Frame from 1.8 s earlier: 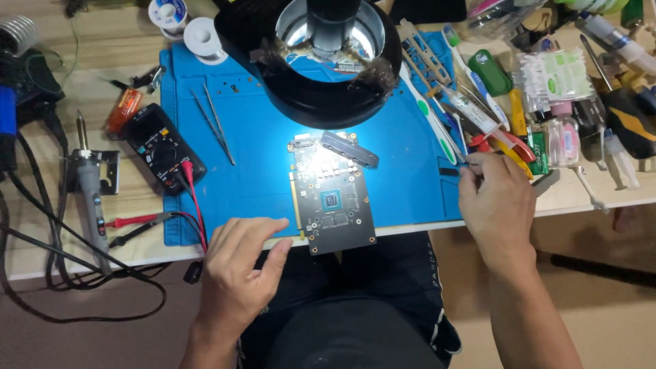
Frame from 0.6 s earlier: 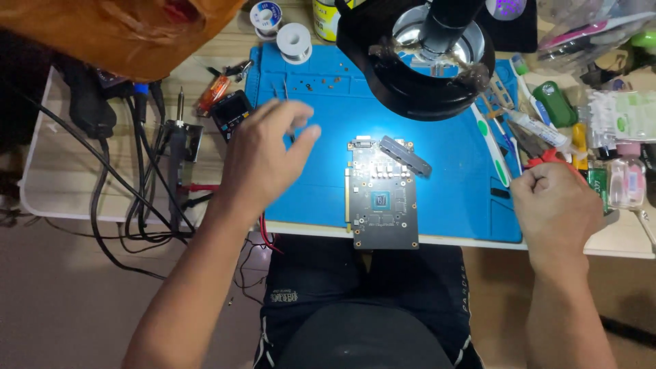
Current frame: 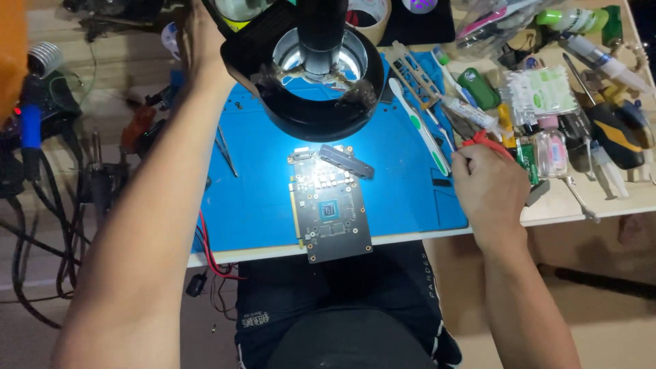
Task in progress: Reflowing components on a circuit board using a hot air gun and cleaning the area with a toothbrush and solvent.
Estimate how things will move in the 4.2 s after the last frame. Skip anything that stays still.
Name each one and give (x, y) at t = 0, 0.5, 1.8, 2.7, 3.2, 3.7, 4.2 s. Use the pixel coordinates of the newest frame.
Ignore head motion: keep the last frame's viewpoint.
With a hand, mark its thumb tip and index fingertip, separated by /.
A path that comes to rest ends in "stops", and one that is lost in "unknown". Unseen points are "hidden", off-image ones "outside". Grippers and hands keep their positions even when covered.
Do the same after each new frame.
clear glass solvent bottle with yellow label: (238, 12) (230, 26) (239, 233) (247, 203) (265, 176) (284, 181) (295, 184)
white cotton swab: (448, 138) (459, 160) (379, 164) (429, 153) (400, 184) (367, 198) (354, 196)
black plastic port cover strip: (345, 161) (345, 161) (342, 159) (393, 138) stops
left hand: (226, 30)/outside (233, 33)/(193, 6) (279, 243)/(217, 201) (278, 215)/(229, 171) (271, 189)/(254, 144) (273, 195)/(279, 149) (254, 176)/(287, 157)
right hand: (458, 154)/(459, 160) (479, 167)/(475, 173) (367, 173)/(372, 161) (444, 167)/(442, 159) (420, 198)/(417, 195) (397, 206)/(397, 208) (363, 195)/(360, 192)

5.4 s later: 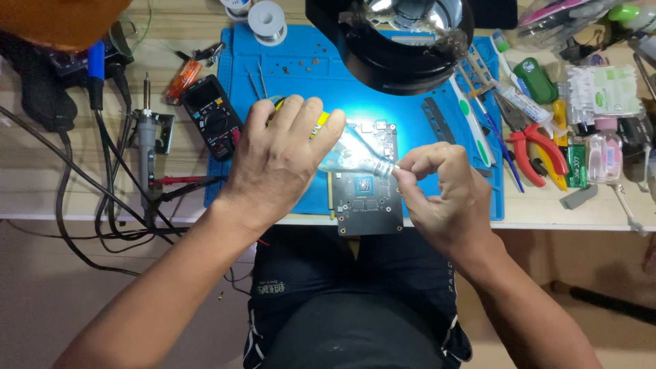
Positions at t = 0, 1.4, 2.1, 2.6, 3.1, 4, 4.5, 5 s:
clear glass solvent bottle with yellow label: (340, 146) (353, 108) (301, 47) hidden hidden hidden outside outside
white cotton swab: (392, 166) (442, 140) (426, 162) (415, 164) (411, 161) (383, 134) hidden hidden
left hand: (306, 117)/(332, 117) (321, 126)/(341, 75) (322, 34)/(306, 3) outside outside (373, 245)/(340, 175) (368, 245)/(337, 181) (363, 246)/(332, 193)
right hand: (401, 168)/(418, 170) (468, 151)/(497, 157) (449, 166)/(447, 164) (441, 163)/(429, 159) (428, 162)/(427, 160) (390, 132)/(385, 136) (391, 138)/(389, 139) (391, 145)/(388, 148)

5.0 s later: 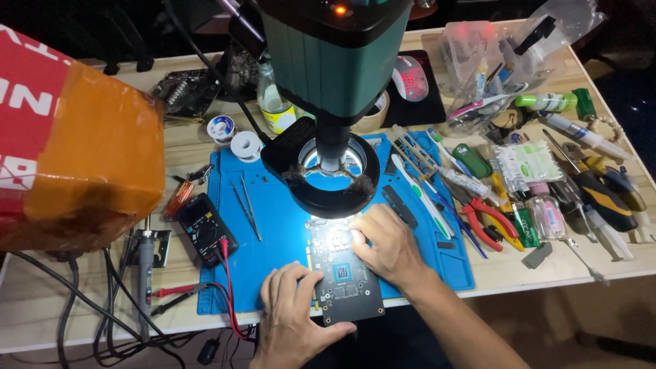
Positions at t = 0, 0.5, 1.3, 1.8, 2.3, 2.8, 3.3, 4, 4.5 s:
right hand: (362, 230)/(360, 234) (354, 230)/(365, 241) (358, 230)/(364, 237) (350, 232)/(365, 242) (348, 232)/(361, 240) (344, 230)/(355, 231) (350, 226)/(356, 221) (343, 226)/(348, 213) (342, 223)/(343, 218)

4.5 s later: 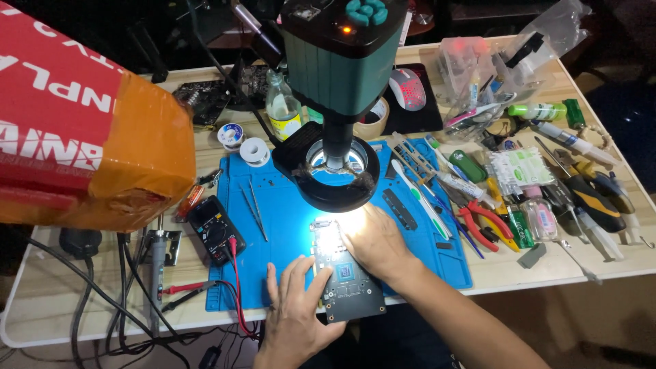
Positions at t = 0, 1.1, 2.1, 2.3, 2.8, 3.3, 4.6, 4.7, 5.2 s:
right hand: (343, 224)/(344, 220) (348, 226)/(353, 227) (353, 229)/(348, 224) (348, 227)/(349, 219) (347, 228)/(349, 220) (348, 230)/(352, 221) (345, 230)/(347, 228) (355, 235)/(358, 231) (345, 229)/(352, 233)

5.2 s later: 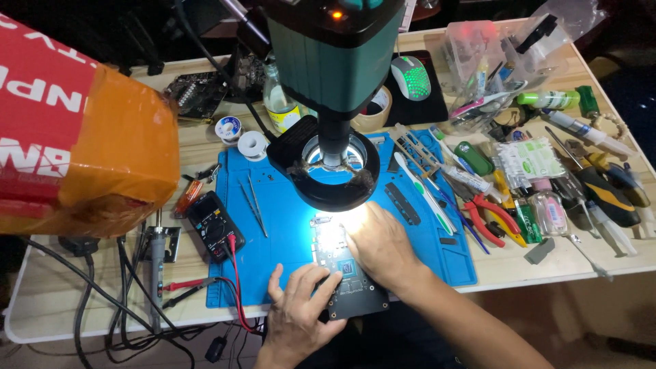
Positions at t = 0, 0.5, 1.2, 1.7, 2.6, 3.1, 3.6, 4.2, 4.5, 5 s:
left hand: (344, 316)/(339, 278) (345, 317)/(338, 278) (345, 317)/(337, 279) (344, 315)/(337, 279) (345, 316)/(337, 280) (345, 316)/(337, 278) (350, 309)/(338, 277) (361, 319)/(341, 275) (366, 325)/(340, 264) (360, 322)/(341, 266)
right hand: (345, 225)/(353, 229) (352, 228)/(356, 230) (341, 239)/(348, 245) (345, 234)/(354, 231) (339, 240)/(352, 237) (353, 230)/(362, 225) (444, 218)/(439, 212) (431, 207)/(434, 192) (439, 202)/(437, 190) (470, 163)/(467, 157)

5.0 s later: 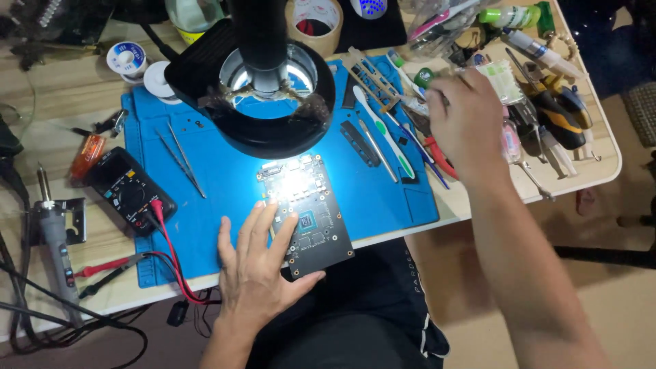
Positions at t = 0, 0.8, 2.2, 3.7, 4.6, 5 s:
white and lime-green toothbrush: (412, 84) (417, 20) (327, 185) (313, 196) (307, 195) (321, 194)
right hand: (431, 91)/(428, 85) (418, 29)/(420, 40) (350, 212)/(334, 176) (323, 231)/(310, 195) (328, 223)/(308, 194) (331, 223)/(315, 194)

